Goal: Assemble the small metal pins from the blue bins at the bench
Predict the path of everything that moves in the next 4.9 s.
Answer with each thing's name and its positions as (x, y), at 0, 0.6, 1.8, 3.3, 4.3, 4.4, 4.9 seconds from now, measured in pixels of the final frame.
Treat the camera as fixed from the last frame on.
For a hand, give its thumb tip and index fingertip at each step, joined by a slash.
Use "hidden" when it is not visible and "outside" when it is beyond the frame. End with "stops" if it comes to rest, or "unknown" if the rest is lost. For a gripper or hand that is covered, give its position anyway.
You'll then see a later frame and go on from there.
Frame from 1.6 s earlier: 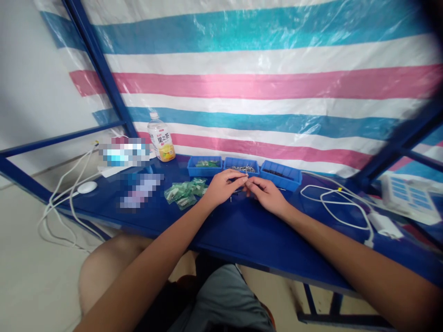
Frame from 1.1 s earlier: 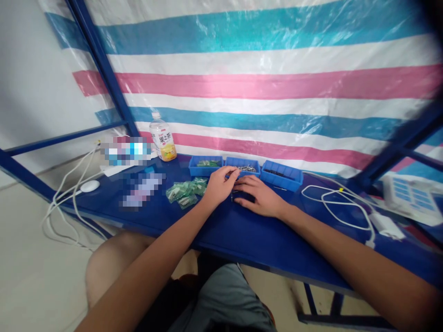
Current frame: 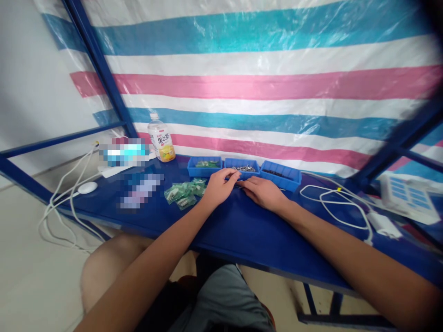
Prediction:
left hand: (239, 174)/(242, 175) (239, 175)/(242, 171) (243, 180)/(246, 172) (244, 179)/(243, 172) (238, 189)/(236, 190) (239, 191)/(236, 192) (244, 182)/(239, 176)
right hand: (245, 190)/(235, 185) (250, 181)/(245, 173) (251, 181)/(248, 174) (250, 185)/(244, 178) (245, 186)/(244, 177) (245, 186)/(244, 183) (246, 186)/(244, 178)

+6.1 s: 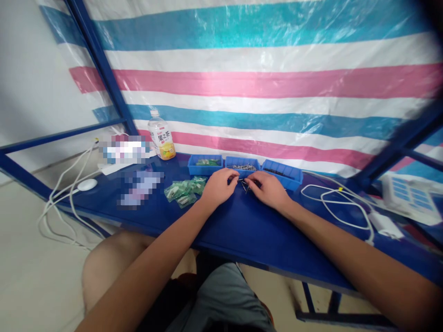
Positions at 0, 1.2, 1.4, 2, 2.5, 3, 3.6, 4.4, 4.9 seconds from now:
left hand: (238, 178)/(242, 177) (239, 180)/(242, 179) (239, 180)/(243, 179) (239, 180)/(242, 178) (245, 183)/(252, 176) (241, 180)/(242, 176) (244, 184)/(244, 181) (247, 182)/(251, 178) (245, 185)/(242, 184)
right hand: (245, 181)/(245, 183) (253, 182)/(249, 174) (253, 184)/(247, 179) (250, 190)/(242, 187) (252, 182)/(249, 171) (247, 186)/(247, 169) (248, 184)/(247, 177) (250, 183)/(249, 182) (247, 184)/(246, 178)

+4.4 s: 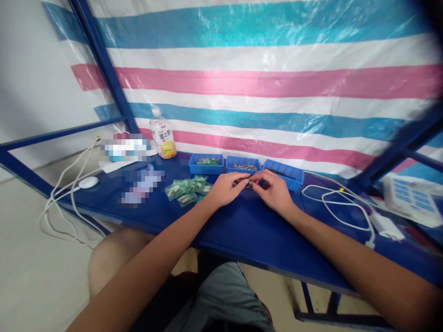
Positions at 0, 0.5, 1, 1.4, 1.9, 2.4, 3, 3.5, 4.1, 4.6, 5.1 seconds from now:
small silver metal pin: (249, 181) (246, 181) (248, 181) (249, 174) (251, 180) (253, 166) hidden hidden hidden hidden hidden
left hand: (248, 182)/(252, 178) (246, 185)/(243, 183) (246, 181)/(247, 171) (248, 180)/(250, 177) (249, 183)/(250, 181) (242, 178)/(245, 177) (239, 175)/(242, 176) (240, 177)/(243, 177) (246, 183)/(249, 181) (246, 180)/(248, 179) (249, 182)/(254, 179)
right hand: (252, 183)/(250, 182) (248, 183)/(247, 177) (248, 186)/(246, 183) (250, 181)/(246, 190) (248, 186)/(249, 193) (255, 168)/(251, 179) (248, 190)/(238, 191) (251, 183)/(243, 179) (249, 181)/(250, 181) (249, 184)/(246, 175) (250, 185)/(250, 183)

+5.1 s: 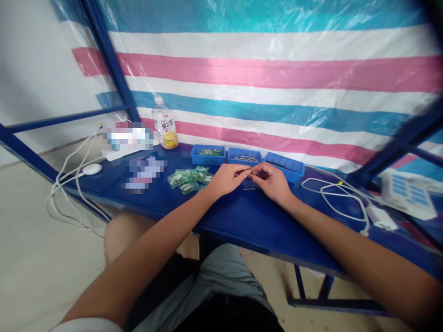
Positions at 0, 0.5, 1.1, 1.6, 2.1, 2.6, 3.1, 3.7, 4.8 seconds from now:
left hand: (249, 172)/(254, 170) (244, 177)/(244, 172) (247, 171)/(250, 165) (243, 173)/(247, 166) (243, 173)/(247, 163) (246, 173)/(249, 161) (242, 165)/(244, 157) (242, 165)/(245, 158) (247, 172)/(251, 166)
right hand: (250, 175)/(250, 174) (248, 175)/(249, 173) (251, 173)/(250, 171) (249, 175)/(248, 171) (248, 175)/(250, 171) (247, 176)/(247, 176) (269, 156)/(265, 164) (254, 180)/(248, 181) (249, 177)/(247, 164)

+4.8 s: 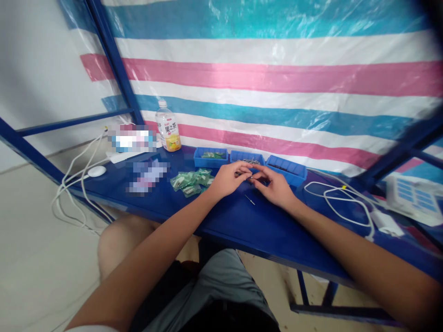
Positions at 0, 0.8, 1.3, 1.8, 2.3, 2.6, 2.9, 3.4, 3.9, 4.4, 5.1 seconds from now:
right hand: (252, 180)/(250, 167) (252, 179)/(250, 174) (253, 176)/(254, 173) (249, 181)/(248, 181) (252, 177)/(250, 184) (253, 176)/(251, 182) (254, 167)/(256, 176) (256, 183)/(250, 182) (257, 180)/(251, 179) (256, 175)/(257, 168) (255, 175)/(254, 171)

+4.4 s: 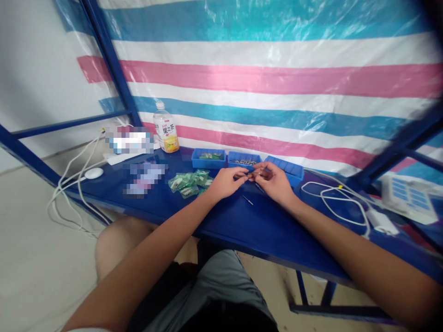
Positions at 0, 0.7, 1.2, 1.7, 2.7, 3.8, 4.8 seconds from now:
left hand: (247, 179)/(251, 173) (248, 174)/(250, 167) (248, 176)/(251, 168) (248, 177)/(250, 167) (250, 175)/(249, 161) (245, 168)/(246, 166) (244, 168)/(246, 168)
right hand: (253, 176)/(254, 169) (252, 175)/(251, 172) (247, 182)/(245, 173) (254, 172)/(254, 168) (250, 179)/(248, 179) (254, 167)/(251, 173) (253, 181)/(248, 179)

